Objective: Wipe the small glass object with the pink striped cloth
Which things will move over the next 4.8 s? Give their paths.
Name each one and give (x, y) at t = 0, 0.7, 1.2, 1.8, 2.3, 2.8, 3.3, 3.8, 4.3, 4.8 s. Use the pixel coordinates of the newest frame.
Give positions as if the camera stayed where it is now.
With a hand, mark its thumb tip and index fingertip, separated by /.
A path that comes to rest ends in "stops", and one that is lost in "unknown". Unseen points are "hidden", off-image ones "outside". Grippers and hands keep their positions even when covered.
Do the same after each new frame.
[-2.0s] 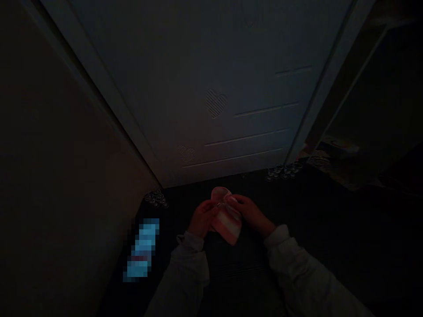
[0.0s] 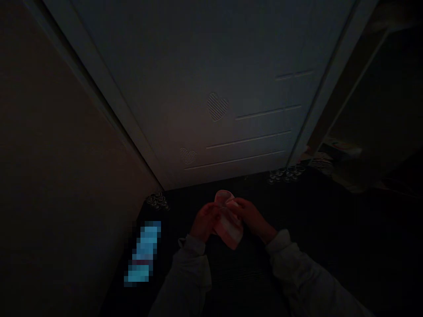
left hand: (217, 208)/(217, 206) (212, 201)/(218, 207) (221, 210)/(217, 200) (220, 209)/(217, 202) (220, 208)/(217, 202) (221, 211)/(217, 202) (221, 212)/(217, 203) (221, 211)/(217, 204) (220, 209)/(218, 208) (219, 207)/(219, 213)

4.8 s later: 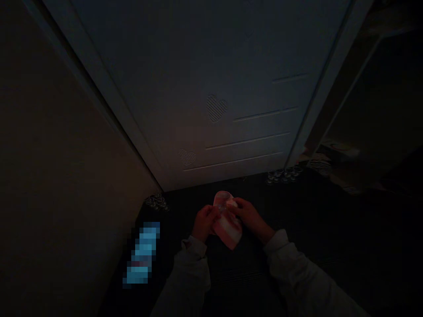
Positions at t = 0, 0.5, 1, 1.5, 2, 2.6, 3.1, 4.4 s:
left hand: (217, 208)/(218, 214) (222, 213)/(218, 203) (222, 212)/(220, 208) (219, 208)/(220, 212) (217, 207)/(220, 213) (218, 208)/(219, 206) (223, 211)/(221, 210) (220, 209)/(220, 212)

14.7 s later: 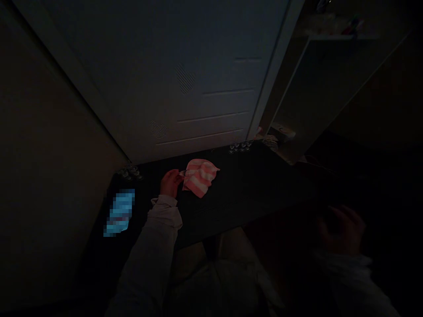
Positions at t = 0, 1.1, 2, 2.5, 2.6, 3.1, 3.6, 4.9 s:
pink striped cloth: (200, 177) (194, 166) (196, 168) (195, 166) (196, 165) (195, 164) hidden (195, 164)
left hand: (178, 171)/(177, 171) (185, 173)/(182, 172) (182, 172)/(180, 172) (183, 171)/(184, 169) stops

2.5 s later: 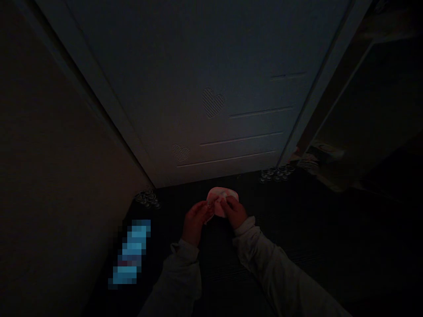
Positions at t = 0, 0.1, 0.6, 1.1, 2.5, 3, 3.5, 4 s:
left hand: (207, 207)/(207, 203) (208, 207)/(208, 202) (212, 210)/(211, 204) (210, 209)/(209, 205) (209, 208)/(210, 205) (207, 207)/(208, 204) (205, 205)/(207, 201) (216, 215)/(217, 215)

